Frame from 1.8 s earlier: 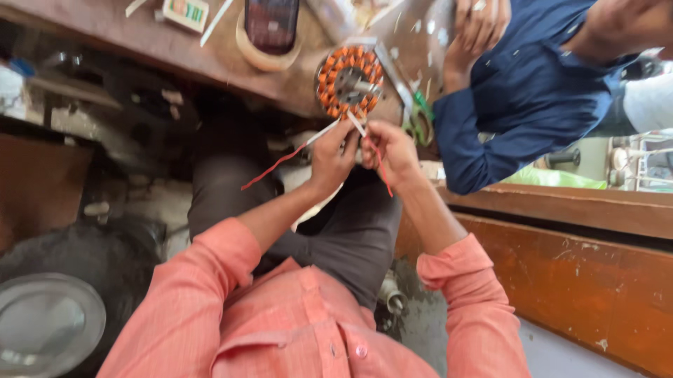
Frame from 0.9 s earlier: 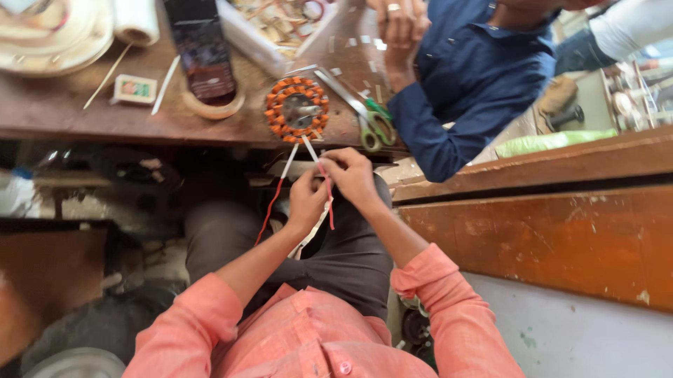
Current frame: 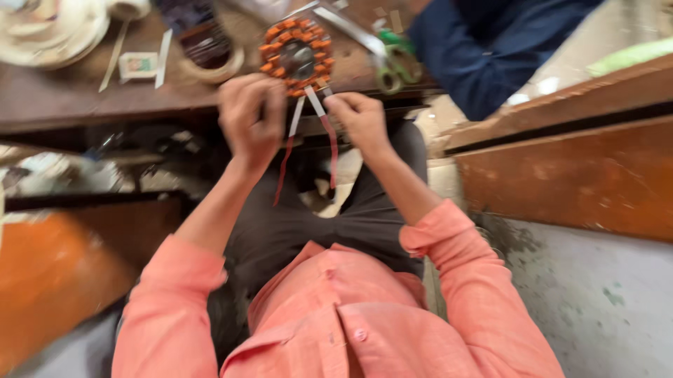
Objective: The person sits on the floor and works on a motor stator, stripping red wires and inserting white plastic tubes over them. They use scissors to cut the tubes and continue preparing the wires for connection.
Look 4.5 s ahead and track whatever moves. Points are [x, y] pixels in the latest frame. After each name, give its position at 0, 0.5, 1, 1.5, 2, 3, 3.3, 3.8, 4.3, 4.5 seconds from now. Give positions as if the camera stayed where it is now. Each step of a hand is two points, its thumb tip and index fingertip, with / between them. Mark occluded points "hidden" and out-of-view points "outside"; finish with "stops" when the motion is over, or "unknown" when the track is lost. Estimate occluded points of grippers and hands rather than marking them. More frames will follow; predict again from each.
left hand: [278, 92]/[279, 91] [320, 92]/[328, 80] [323, 90]/[321, 84] [324, 91]/[323, 89] [327, 92]/[325, 79] [324, 88]/[318, 76] [328, 92]/[328, 80] [323, 86]/[327, 80] stops
right hand: [331, 101]/[327, 102] [330, 95]/[334, 85] [329, 91]/[334, 85] [333, 90]/[337, 87] [335, 93]/[339, 87] [332, 96]/[334, 87] [337, 96]/[338, 85] stops

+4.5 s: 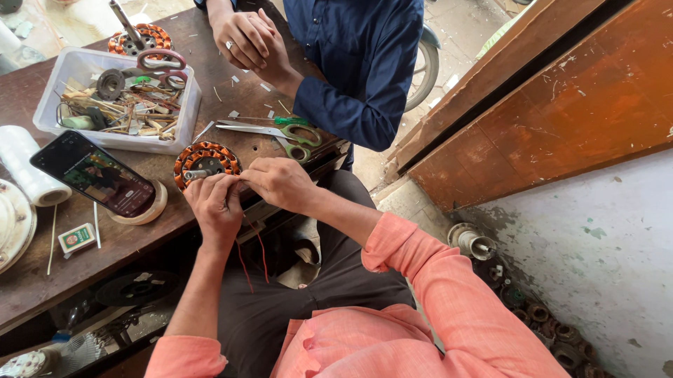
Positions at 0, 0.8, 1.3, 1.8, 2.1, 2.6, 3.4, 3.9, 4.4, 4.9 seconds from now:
left hand: [239, 183]/[236, 178] [236, 188]/[233, 187] [234, 189]/[235, 188] [236, 191]/[235, 186] [238, 190]/[239, 188] [240, 190]/[238, 185] [241, 190]/[239, 185] [243, 194]/[238, 182] [320, 299]/[313, 278] [321, 295]/[311, 287]
right hand: [246, 185]/[243, 176] [252, 186]/[252, 180] [249, 186]/[248, 181] [250, 193]/[252, 184] [247, 191]/[247, 182] [246, 190]/[245, 182] [259, 185]/[262, 185] stops

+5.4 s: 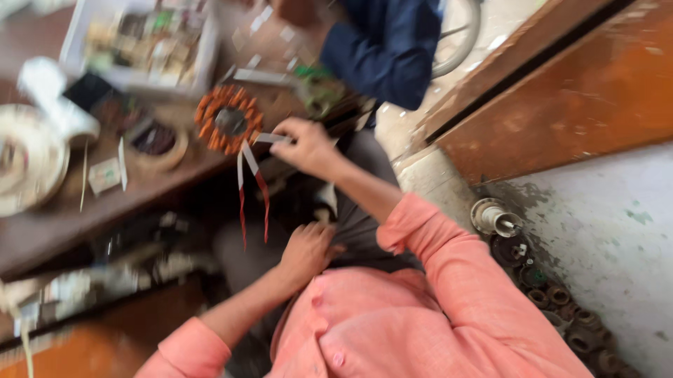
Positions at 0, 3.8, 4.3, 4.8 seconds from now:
short white plastic tube: [272, 139] hidden [249, 142] [248, 142]
right hand: [274, 148]/[276, 135] [259, 142]/[257, 138] stops

